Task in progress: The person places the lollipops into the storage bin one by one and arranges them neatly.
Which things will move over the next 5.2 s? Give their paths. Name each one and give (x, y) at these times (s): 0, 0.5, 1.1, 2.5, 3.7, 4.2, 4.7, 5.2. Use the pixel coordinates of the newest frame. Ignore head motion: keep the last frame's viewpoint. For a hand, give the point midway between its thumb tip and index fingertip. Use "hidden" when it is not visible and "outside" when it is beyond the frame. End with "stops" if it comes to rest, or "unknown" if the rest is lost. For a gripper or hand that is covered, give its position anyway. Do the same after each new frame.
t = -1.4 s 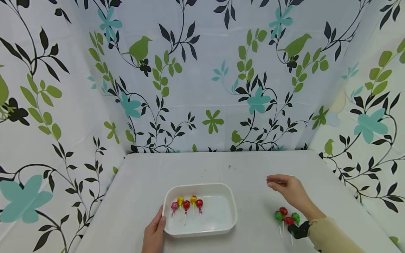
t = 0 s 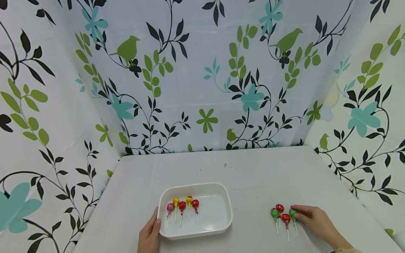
green lollipop: (293, 216) (298, 202) (277, 194) (198, 193) (202, 202) stops
right hand: (287, 210) (294, 199) (273, 191) (194, 190) (196, 200) stops

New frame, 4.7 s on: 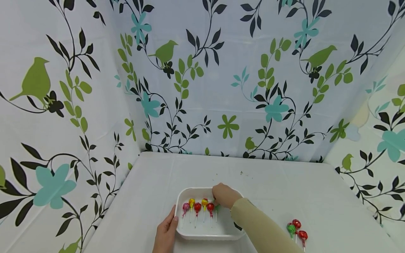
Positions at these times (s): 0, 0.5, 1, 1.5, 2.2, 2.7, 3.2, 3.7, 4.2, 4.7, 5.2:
red lollipop: (303, 237) (303, 237) (303, 237) (303, 237) (303, 237) (303, 237) (303, 235) (304, 235) (291, 213) (242, 194) (223, 196)
right hand: (211, 204) (211, 203) (212, 196) (250, 179) (304, 210) (302, 229) (299, 231) (300, 230) (288, 210) (239, 192) (219, 194)

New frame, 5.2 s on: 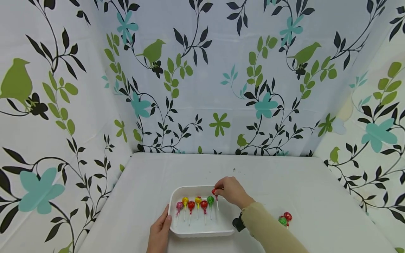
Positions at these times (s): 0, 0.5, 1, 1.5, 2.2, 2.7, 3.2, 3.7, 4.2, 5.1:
red lollipop: (215, 193) (218, 203) (217, 207) stops
right hand: (212, 191) (214, 200) (212, 203) (212, 204) (211, 203) (212, 203) (227, 187) (276, 189) (285, 209) (283, 214)

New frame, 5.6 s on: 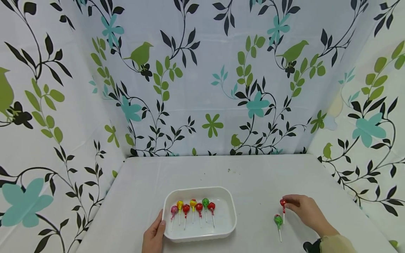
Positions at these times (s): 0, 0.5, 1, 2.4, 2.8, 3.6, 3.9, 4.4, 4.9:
red lollipop: (283, 204) (247, 192) (214, 193) (215, 206) (215, 206) (216, 202) stops
right hand: (279, 202) (244, 189) (210, 192) (209, 197) (210, 198) (212, 195) (226, 187) (277, 185) (290, 200)

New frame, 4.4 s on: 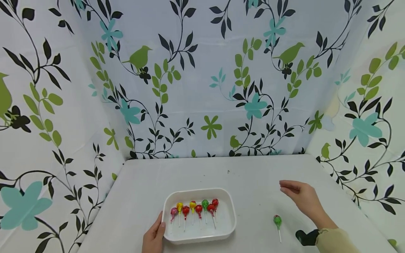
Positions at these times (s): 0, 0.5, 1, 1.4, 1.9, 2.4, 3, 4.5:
green lollipop: (278, 222) (278, 222) (277, 221) (277, 221) (275, 210) (242, 195) (213, 195) hidden
right hand: (276, 186) (289, 201) (274, 216) (272, 217) (270, 206) (238, 191) (208, 192) (214, 202)

